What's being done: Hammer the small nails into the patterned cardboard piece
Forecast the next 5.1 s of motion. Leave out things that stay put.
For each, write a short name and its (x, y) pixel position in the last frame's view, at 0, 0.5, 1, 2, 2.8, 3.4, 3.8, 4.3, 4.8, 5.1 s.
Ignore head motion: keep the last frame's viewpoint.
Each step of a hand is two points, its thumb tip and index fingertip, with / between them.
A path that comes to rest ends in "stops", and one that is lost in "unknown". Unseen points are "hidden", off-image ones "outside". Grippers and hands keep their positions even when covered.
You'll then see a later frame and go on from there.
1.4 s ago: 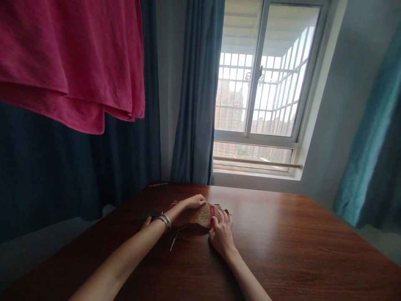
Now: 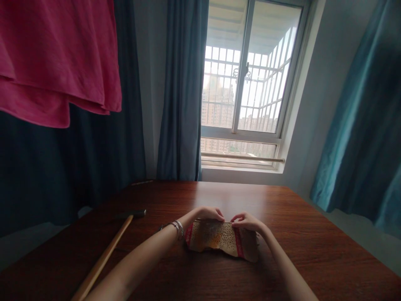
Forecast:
small metal nail: hidden hidden hidden hidden hidden hidden (160, 231) (174, 220) (222, 218) (222, 220)
left hand: (225, 222)/(222, 226) (223, 231)/(224, 228) (226, 237)/(226, 226) (222, 245)/(225, 219) (150, 246)/(147, 250) (158, 236)/(157, 236) (157, 234)/(159, 233) (173, 219)/(174, 221) (222, 218)/(222, 219) (223, 220)/(223, 220)
right hand: (234, 225)/(233, 224) (234, 224)/(234, 222) (233, 223)/(233, 222) (233, 221)/(235, 221) (238, 217)/(238, 224) (236, 220)/(238, 225) (236, 222)/(238, 224) (229, 232)/(231, 214) (228, 246)/(230, 214) (229, 245)/(230, 214)

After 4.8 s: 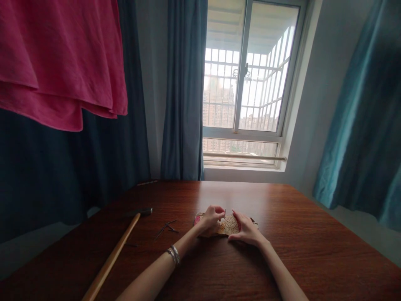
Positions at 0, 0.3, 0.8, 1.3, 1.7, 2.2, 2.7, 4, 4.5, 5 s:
wooden-handled hammer: (117, 248) (117, 248) (117, 248) (117, 248) (117, 248) (117, 248) hidden (193, 228) (248, 240) (249, 240)
left hand: (225, 214)/(225, 215) (226, 216)/(226, 216) (225, 217)/(226, 217) (225, 218)/(227, 219) (225, 220)/(227, 220) (223, 220)/(224, 222) stops
right hand: (232, 240)/(233, 210) (232, 239)/(233, 210) (232, 239)/(232, 212) (232, 239)/(231, 213) (232, 239)/(231, 213) (217, 216)/(212, 207) unknown

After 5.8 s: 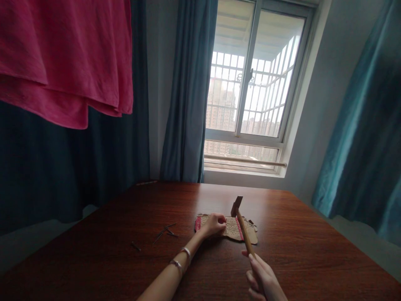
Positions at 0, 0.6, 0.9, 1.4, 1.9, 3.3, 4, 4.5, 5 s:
right hand: (249, 254)/(242, 254) (244, 252)/(239, 251) (245, 252)/(240, 250) (244, 255)/(239, 252) (247, 248)/(243, 253) (245, 248)/(240, 241) stops

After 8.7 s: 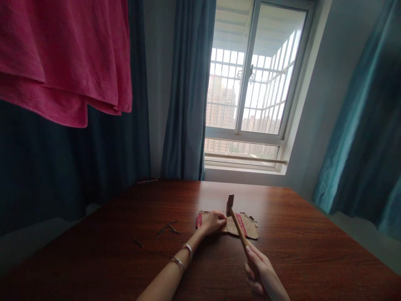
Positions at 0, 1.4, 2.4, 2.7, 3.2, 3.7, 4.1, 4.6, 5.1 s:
wooden-handled hammer: (241, 234) (253, 235) (283, 243) (281, 244) (280, 248) stops
left hand: (225, 221)/(227, 223) (225, 221)/(227, 224) (216, 214)/(219, 214) (217, 215)/(220, 215) (217, 215)/(221, 214) (217, 215)/(220, 215) (217, 215)/(220, 215) (217, 215)/(221, 215) (185, 222)/(187, 223)
right hand: (245, 246)/(241, 240) (255, 249)/(252, 239) (287, 256)/(286, 246) (285, 257)/(285, 252) (284, 258)/(283, 261) (283, 260)/(285, 260) (254, 230)/(249, 227) (238, 225)/(233, 220) (238, 226)/(234, 220)

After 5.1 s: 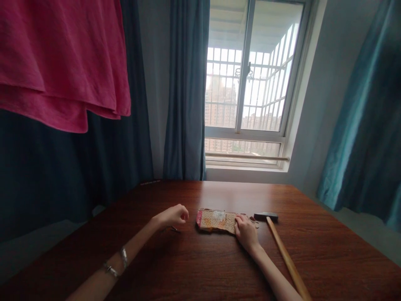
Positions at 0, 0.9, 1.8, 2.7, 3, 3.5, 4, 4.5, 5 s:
small metal nail: hidden (185, 225) (227, 222) (229, 215) stops
left hand: (186, 221)/(188, 222) (184, 227)/(184, 230) (227, 220)/(228, 222) (222, 218)/(226, 207) (221, 216)/(227, 208) (220, 216)/(226, 210) (221, 217)/(227, 211) (221, 217)/(227, 212) (225, 216)/(228, 213)
right hand: (238, 224)/(235, 218) (239, 225)/(233, 218) (229, 223)/(227, 225) (231, 214)/(230, 214) (230, 214)/(229, 216) stops

